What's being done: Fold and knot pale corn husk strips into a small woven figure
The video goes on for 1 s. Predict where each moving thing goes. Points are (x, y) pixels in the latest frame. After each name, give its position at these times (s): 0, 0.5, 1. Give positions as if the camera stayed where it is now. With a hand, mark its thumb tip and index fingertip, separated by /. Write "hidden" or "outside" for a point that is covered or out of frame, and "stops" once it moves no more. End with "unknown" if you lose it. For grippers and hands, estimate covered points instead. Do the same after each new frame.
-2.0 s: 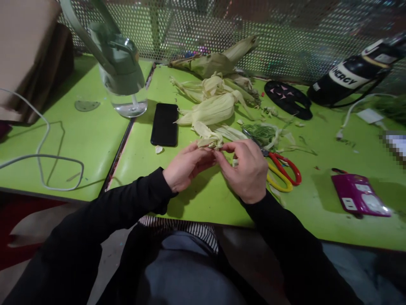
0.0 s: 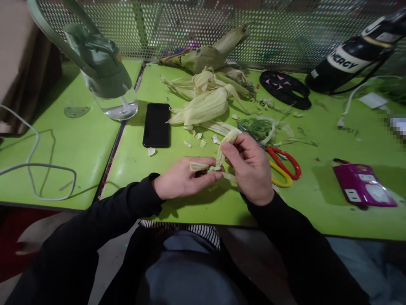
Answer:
knotted pale corn husk strips: (217, 165) (208, 150) (214, 166)
left hand: (224, 174)/(208, 181) (213, 155)/(205, 156) (212, 170)/(211, 174)
right hand: (221, 142)/(225, 151) (215, 153)/(229, 172) (210, 157)/(210, 157)

